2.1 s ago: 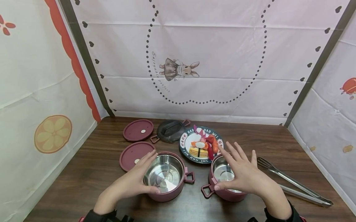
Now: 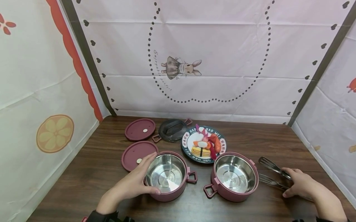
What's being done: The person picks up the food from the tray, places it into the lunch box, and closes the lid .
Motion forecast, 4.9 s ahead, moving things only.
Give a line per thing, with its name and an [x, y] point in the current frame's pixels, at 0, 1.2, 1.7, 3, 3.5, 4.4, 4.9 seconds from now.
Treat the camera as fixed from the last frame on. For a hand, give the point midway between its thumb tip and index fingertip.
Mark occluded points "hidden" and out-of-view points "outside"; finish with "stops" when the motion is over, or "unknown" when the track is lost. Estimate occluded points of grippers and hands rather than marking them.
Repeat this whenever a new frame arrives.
metal tongs: [289, 182] [284, 154] [256, 140] [231, 139] [231, 137] [209, 152] [210, 153]
orange and white shrimp sushi: [202, 144] [202, 144] [202, 144] [202, 144] [200, 141] [169, 164] [157, 174]
right hand: [273, 180] [273, 154] [245, 140] [218, 142] [217, 139] [194, 153] [193, 153]

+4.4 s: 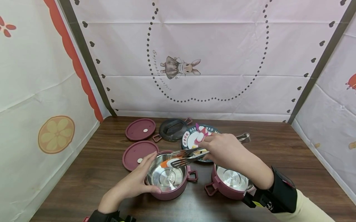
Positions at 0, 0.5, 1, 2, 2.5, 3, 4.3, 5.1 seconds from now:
metal tongs: [207, 150] [207, 150] [219, 141] [227, 137] [225, 140] [224, 139] [199, 154] [208, 147]
orange and white shrimp sushi: [170, 163] [158, 174] stops
yellow egg sushi: [199, 152] [199, 152] [199, 152] [199, 152] [200, 150] [199, 148] [169, 174] [169, 181]
right hand: [194, 151] [193, 152] [205, 145] [216, 141] [213, 146] [215, 143] [190, 158] [194, 151]

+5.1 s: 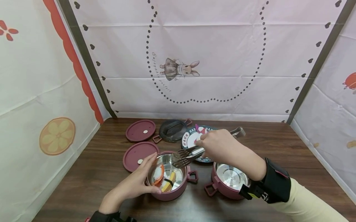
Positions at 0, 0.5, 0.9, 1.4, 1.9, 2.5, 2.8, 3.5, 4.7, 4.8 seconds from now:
metal tongs: [207, 147] [223, 132] [232, 136] [234, 137] [230, 143] [228, 139] [225, 135] [209, 144] [201, 142] [201, 142]
dark red tuna sushi: [213, 151] [213, 151] [213, 151] [213, 151] [211, 147] [206, 146] [196, 141] [176, 156] [171, 163] [168, 168]
right hand: [193, 151] [212, 137] [224, 138] [224, 142] [219, 146] [218, 142] [213, 140] [199, 150] [187, 146] [187, 146]

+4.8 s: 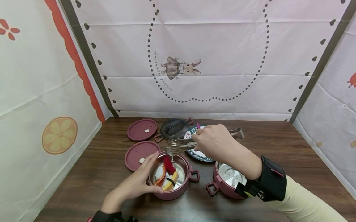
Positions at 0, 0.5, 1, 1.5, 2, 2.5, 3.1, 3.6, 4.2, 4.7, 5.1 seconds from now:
metal tongs: [203, 141] [207, 139] [221, 132] [234, 128] [239, 129] [234, 130] [232, 125] [226, 124] [209, 145] [209, 149] [214, 148]
red-orange meat slice: [214, 137] [214, 137] [214, 137] [214, 137] [214, 137] [214, 137] [209, 132] [196, 131] [172, 159] [181, 174] [181, 174]
right hand: [189, 146] [194, 144] [207, 136] [222, 133] [226, 135] [224, 134] [224, 129] [213, 129] [194, 151] [193, 152] [197, 150]

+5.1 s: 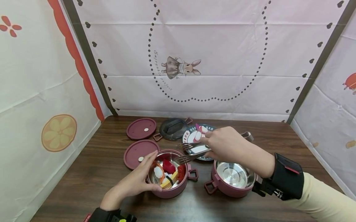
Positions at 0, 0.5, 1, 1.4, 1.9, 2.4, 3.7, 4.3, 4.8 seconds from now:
metal tongs: [212, 147] [218, 144] [227, 138] [235, 137] [236, 137] [240, 131] [242, 129] [270, 147] [274, 145]
orange toy sausage: [216, 142] [216, 142] [216, 142] [216, 142] [216, 142] [216, 142] [220, 136] [241, 158] [238, 172]
left hand: [154, 168] [155, 167] [176, 170] [205, 176] [216, 169] stops
right hand: [196, 149] [202, 147] [210, 141] [218, 139] [219, 140] [224, 136] [227, 134] [253, 153] [254, 151]

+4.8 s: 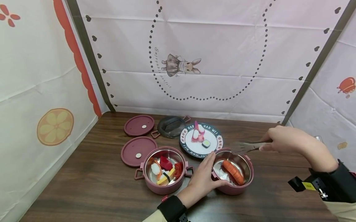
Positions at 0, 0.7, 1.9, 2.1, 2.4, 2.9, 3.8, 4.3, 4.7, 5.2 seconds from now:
metal tongs: [270, 145] [246, 132] [222, 130] [225, 128] [233, 127] [256, 134] [257, 141] [248, 138] [238, 132] [228, 132]
small pink food piece: [201, 138] [201, 138] [200, 137] [202, 135] [208, 134] [222, 141] [219, 168] stops
right hand: [251, 150] [228, 135] [210, 133] [212, 133] [218, 132] [237, 142] [238, 143] [231, 139] [223, 136] [217, 137]

